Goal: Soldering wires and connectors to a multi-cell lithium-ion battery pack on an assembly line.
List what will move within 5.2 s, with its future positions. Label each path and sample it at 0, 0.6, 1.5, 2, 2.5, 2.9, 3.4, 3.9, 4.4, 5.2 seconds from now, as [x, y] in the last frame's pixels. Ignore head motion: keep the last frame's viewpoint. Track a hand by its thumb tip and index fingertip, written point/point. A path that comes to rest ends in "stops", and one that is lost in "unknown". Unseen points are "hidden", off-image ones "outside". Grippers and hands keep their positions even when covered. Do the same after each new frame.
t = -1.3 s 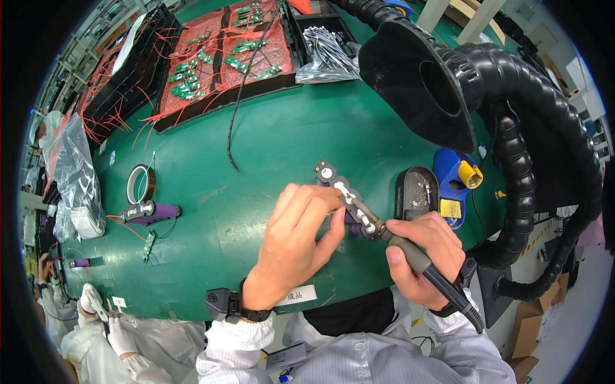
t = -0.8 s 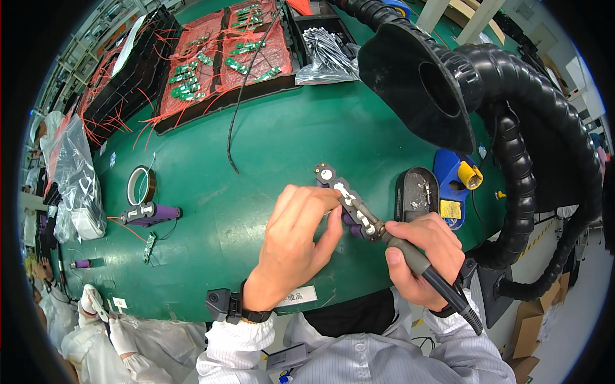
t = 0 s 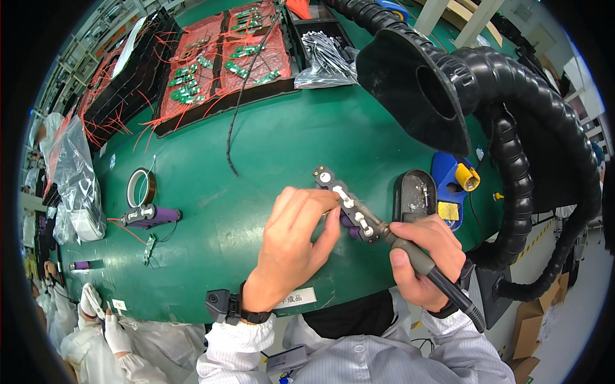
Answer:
soldering iron with grey grip: [419, 259] [438, 274] [430, 273] [427, 277] [427, 277] [433, 275] [429, 273] [440, 273] [437, 255] [389, 221]
thin solder wire: [269, 200] [280, 208] [278, 207] [277, 207] [278, 207] [278, 207] [278, 207] [275, 207] [270, 205] [233, 174]
left hand: [330, 210]/[334, 206] [343, 231]/[347, 227] [347, 232]/[351, 224] [348, 229]/[352, 224] [347, 228]/[351, 222] [348, 231]/[351, 225] [348, 230]/[354, 224] [345, 227]/[349, 221] [342, 225]/[346, 217] [233, 179]/[231, 169]
right hand: [389, 247]/[396, 224] [408, 265]/[423, 248] [399, 260]/[412, 245] [398, 263]/[409, 250] [399, 265]/[411, 250] [402, 265]/[417, 247] [402, 261]/[413, 248] [411, 268]/[427, 246] [424, 246]/[427, 234] [360, 225]/[374, 236]

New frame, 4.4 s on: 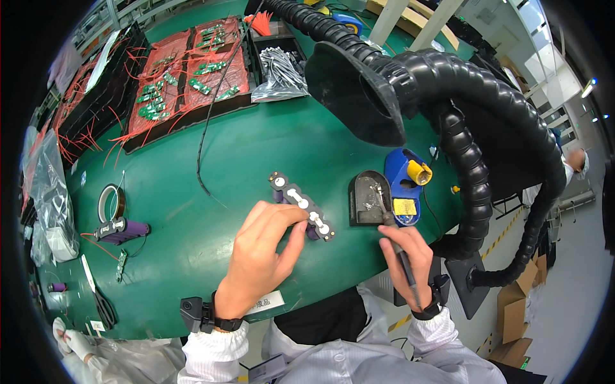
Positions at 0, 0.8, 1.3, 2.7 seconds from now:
soldering iron with grey grip: [399, 250] [346, 220] [356, 235] [327, 211]
purple multi-cell battery pack: [300, 206] [300, 209] [326, 261] [297, 230]
thin solder wire: [232, 211] [197, 183] [177, 180] [225, 194]
left hand: [301, 226]/[303, 217] [197, 187]/[195, 179] [177, 185]/[175, 175] [265, 201]/[262, 195]
right hand: [385, 242]/[386, 230] [319, 228]/[332, 234] [363, 259]/[351, 262] [323, 234]/[311, 219]

